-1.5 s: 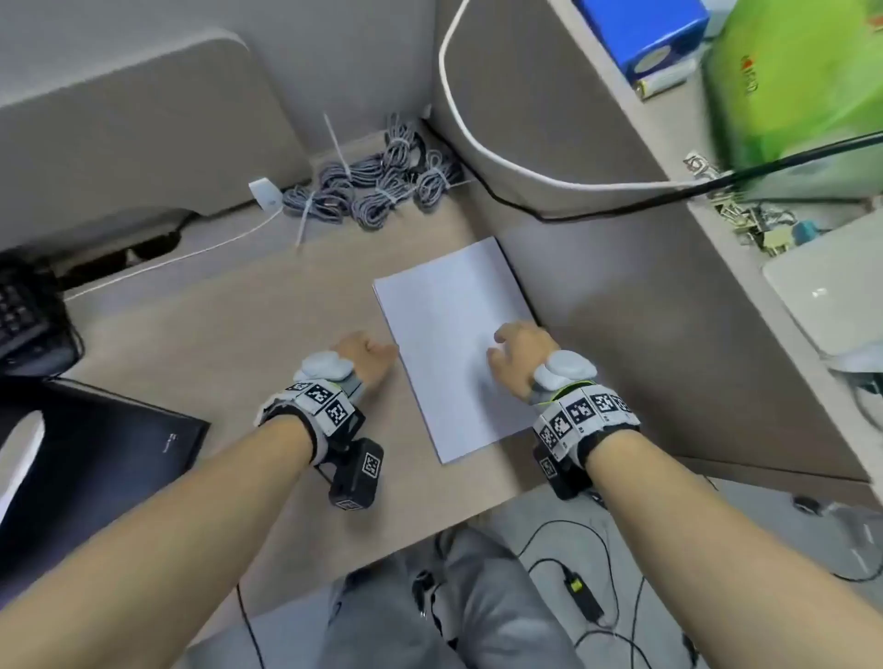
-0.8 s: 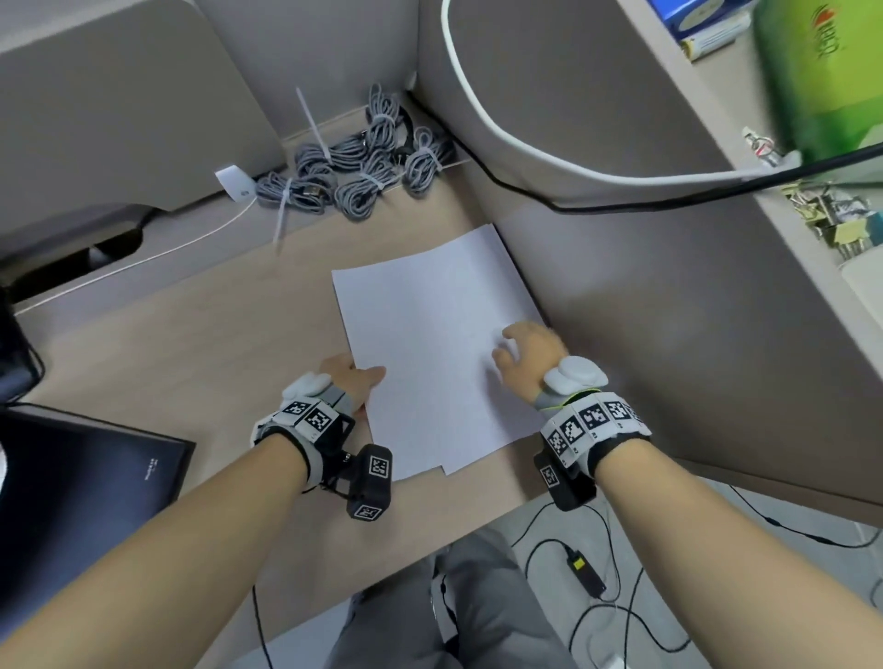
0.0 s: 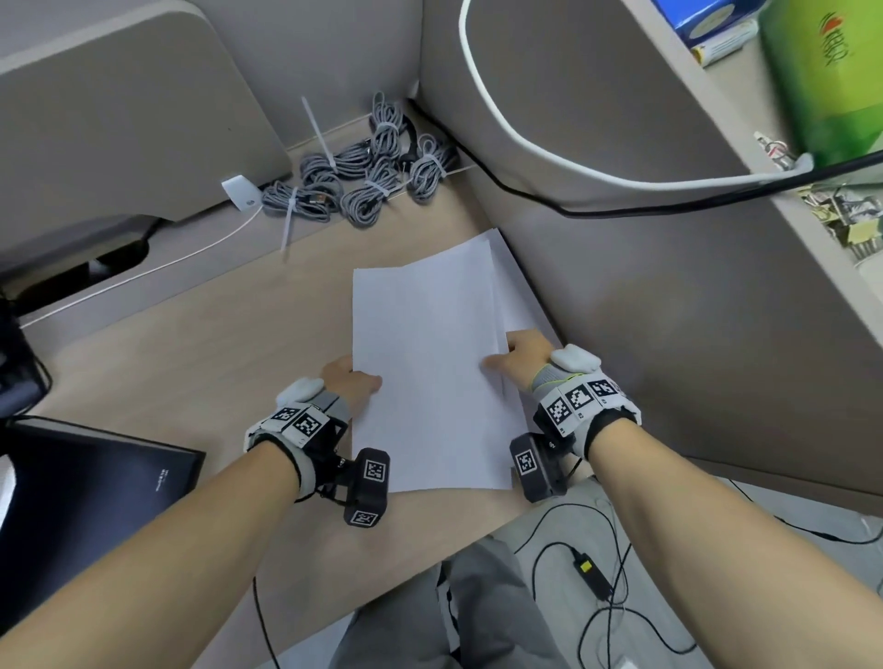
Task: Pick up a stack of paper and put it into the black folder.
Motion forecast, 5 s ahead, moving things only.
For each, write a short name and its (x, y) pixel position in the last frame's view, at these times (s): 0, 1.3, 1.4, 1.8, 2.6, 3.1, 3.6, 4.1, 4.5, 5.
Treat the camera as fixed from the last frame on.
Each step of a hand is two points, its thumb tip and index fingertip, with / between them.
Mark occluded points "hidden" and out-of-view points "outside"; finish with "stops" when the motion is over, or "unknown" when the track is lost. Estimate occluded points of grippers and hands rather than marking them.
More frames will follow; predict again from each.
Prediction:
stack of white paper: (429, 370) (375, 272) (324, 286) (49, 471) outside outside outside outside outside outside
black expanding folder: (83, 510) (83, 510) (83, 510) (83, 510) (190, 523) (171, 513) (111, 480) (119, 484) (125, 489) (53, 532)
left hand: (376, 384)/(369, 375) (322, 352)/(312, 332) (274, 377)/(265, 363) (62, 579)/(35, 587) outside outside outside outside outside outside
right hand: (485, 365)/(504, 367) (438, 320)/(431, 301) (401, 323)/(394, 306) (136, 436)/(149, 446) outside outside outside outside outside outside

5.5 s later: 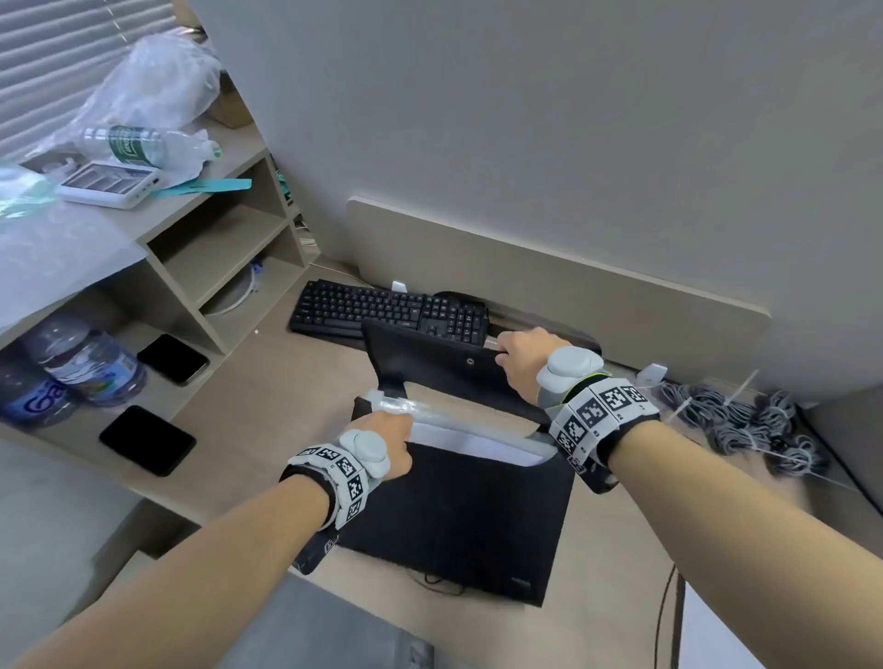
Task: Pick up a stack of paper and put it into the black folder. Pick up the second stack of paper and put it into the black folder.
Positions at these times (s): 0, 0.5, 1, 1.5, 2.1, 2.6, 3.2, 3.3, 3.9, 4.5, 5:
stack of white paper: (715, 635) (715, 635) (715, 635) (715, 635) (835, 610) (830, 608) outside outside outside outside (564, 492)
black expanding folder: (458, 480) (454, 534) (449, 524) stops
left hand: (393, 446)/(398, 442) (422, 471)/(418, 469) (579, 528)/(572, 539) (680, 584)/(674, 586) (662, 577)/(643, 564) (664, 580)/(645, 563) (686, 577)/(668, 559) (696, 576)/(680, 558) (710, 536)/(717, 527) (674, 537)/(675, 518) (470, 498)/(463, 509)
right hand: (501, 353)/(513, 362) (522, 442)/(519, 444) (700, 538)/(704, 535) (827, 666)/(826, 656) (822, 668)/(826, 660) (793, 643)/(798, 649) (809, 664)/outside (813, 660)/outside (844, 615)/(840, 617) (785, 564)/(774, 548) (587, 497)/(581, 491)

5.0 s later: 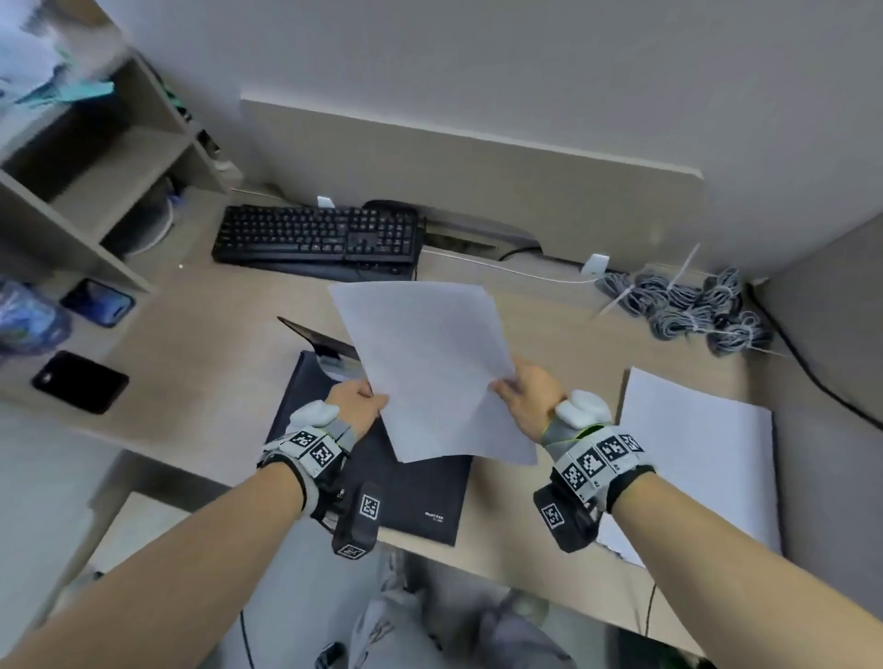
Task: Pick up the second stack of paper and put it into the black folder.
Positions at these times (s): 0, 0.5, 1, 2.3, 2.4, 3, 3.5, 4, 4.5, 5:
stack of white paper: (435, 370) (368, 335) (386, 298) (382, 205) (385, 205) (405, 202) (397, 206) (401, 270) (402, 288) hidden
black expanding folder: (379, 462) (383, 462) (393, 444) (412, 362) (413, 361) (424, 365) (432, 361) (436, 366) (434, 367) (423, 344)
left hand: (386, 400)/(376, 410) (335, 385)/(339, 378) (342, 380)/(350, 363) (334, 318)/(330, 316) (344, 326)/(331, 320) (349, 349)/(327, 342) (346, 341)/(336, 327) (349, 326)/(342, 310) (352, 323)/(347, 308) (342, 321)/(333, 325)
right hand: (493, 383)/(491, 379) (436, 347)/(432, 345) (454, 301)/(451, 306) (488, 204)/(491, 213) (489, 206)/(491, 215) (504, 198)/(504, 208) (494, 207)/(490, 216) (491, 238)/(472, 241) (481, 269)/(468, 259) (473, 210)/(468, 213)

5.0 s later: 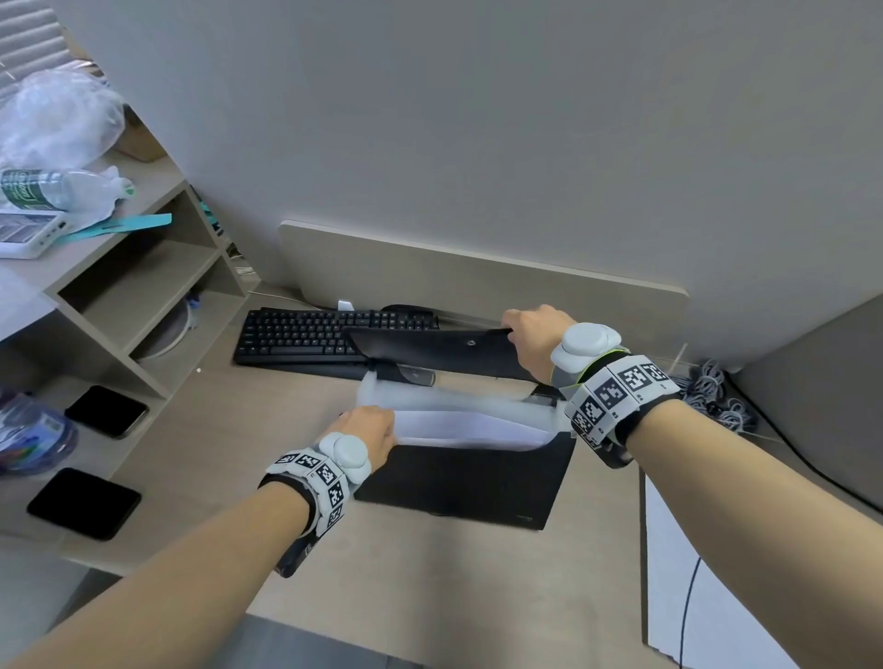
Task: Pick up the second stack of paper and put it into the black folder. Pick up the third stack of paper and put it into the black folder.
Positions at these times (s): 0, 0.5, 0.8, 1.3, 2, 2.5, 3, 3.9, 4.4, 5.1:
stack of white paper: (701, 586) (701, 586) (701, 586) (701, 586) (788, 551) (788, 540) (787, 540) (850, 535) outside outside
black expanding folder: (462, 448) (426, 539) (429, 537) (394, 513) stops
left hand: (391, 432)/(381, 435) (385, 469)/(371, 459) (428, 492)/(417, 484) (620, 545)/(612, 549) (626, 561)/(599, 561) (637, 553)/(597, 538) (627, 556)/(612, 540) (645, 549)/(633, 532) (686, 508)/(688, 494) (632, 490)/(621, 475)
right hand: (523, 336)/(516, 337) (497, 433)/(481, 431) (536, 456)/(528, 443) (742, 565)/(738, 554) (747, 595)/(750, 589) (747, 594)/(752, 585) (732, 587)/(745, 593) (753, 583)/(764, 568) (801, 574)/(801, 560) (739, 528)/(733, 512)

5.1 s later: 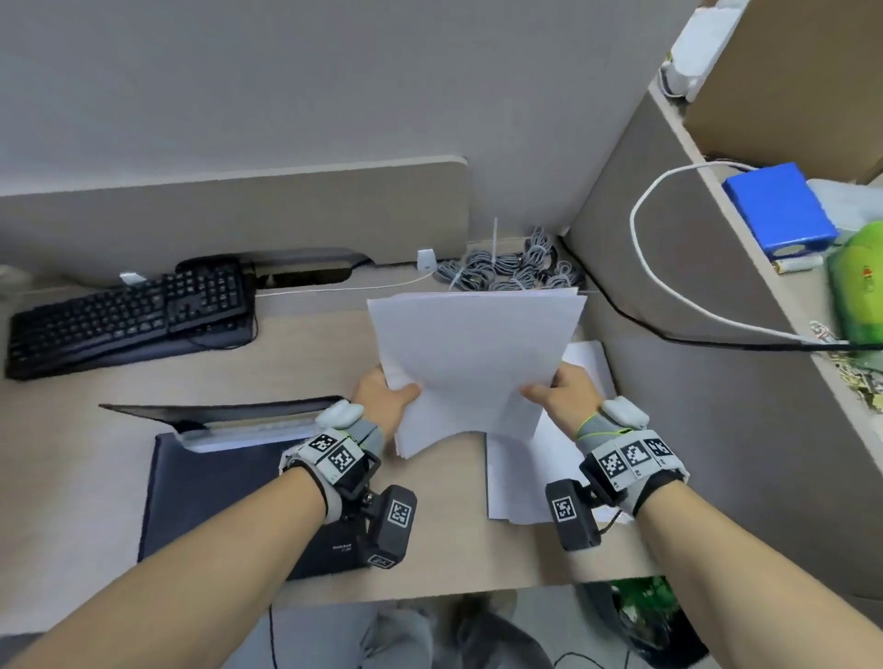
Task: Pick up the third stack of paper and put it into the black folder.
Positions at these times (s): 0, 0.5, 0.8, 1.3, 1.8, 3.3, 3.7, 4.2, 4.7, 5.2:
stack of white paper: (473, 363) (261, 403) (221, 405) (227, 400) (211, 391) (148, 300) (146, 303) (144, 299) (129, 294) (158, 252)
black expanding folder: (241, 486) (241, 486) (241, 486) (282, 511) (274, 508) (226, 393) (230, 396) (223, 390) (224, 385) (251, 384)
left hand: (422, 387)/(415, 375) (243, 446)/(242, 450) (218, 454)/(218, 455) (227, 459)/(229, 436) (202, 452)/(199, 456) (126, 404)/(139, 400) (139, 398)/(145, 376) (143, 401)/(150, 396) (202, 415)/(183, 401) (175, 431)/(197, 415)
right hand: (525, 392)/(518, 378) (331, 394)/(336, 394) (295, 383)/(290, 377) (287, 369)/(286, 368) (279, 353)/(279, 356) (233, 248)/(241, 252) (228, 251)/(236, 254) (228, 247)/(237, 253) (225, 245)/(218, 251) (241, 218)/(249, 224)

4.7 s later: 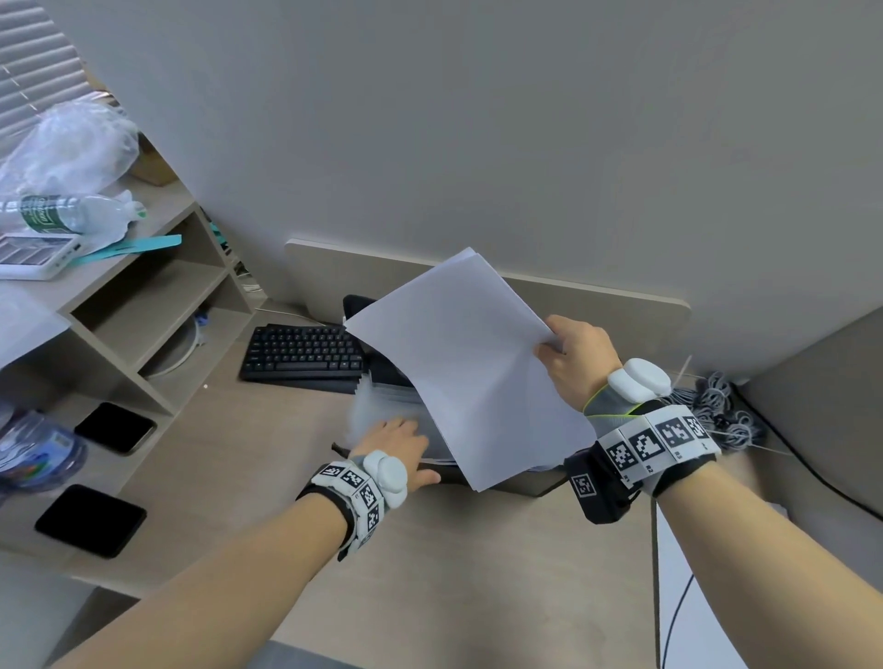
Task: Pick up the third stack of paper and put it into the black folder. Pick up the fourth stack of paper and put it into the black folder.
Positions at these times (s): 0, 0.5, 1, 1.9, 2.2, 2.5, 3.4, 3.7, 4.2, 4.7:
stack of white paper: (472, 367) (485, 336) (472, 384) hidden hidden hidden hidden hidden hidden hidden
stack of white paper: (694, 614) (694, 614) (694, 614) (694, 614) (694, 614) (694, 614) (694, 614) (792, 575) (767, 569) (756, 572)
black expanding folder: (439, 444) (452, 448) (467, 451) (453, 425) (433, 489) (419, 552) (435, 530) stops
left hand: (437, 470)/(413, 451) (402, 476)/(414, 465) (404, 439)/(402, 422) (385, 439)/(399, 427) (378, 471)/(378, 474) (382, 496)/(386, 492) (649, 552)/(640, 561) (667, 568)/(647, 570) (655, 559)/(611, 550) (634, 557)/(609, 554)
right hand: (549, 347)/(555, 353) (560, 328)/(563, 333) (539, 351)/(529, 352) (498, 351)/(505, 345) (489, 384)/(494, 387) (490, 449)/(477, 448) (787, 613)/(784, 599) (767, 614)/(764, 609) (773, 615)/(775, 611) (771, 607)/(773, 602)

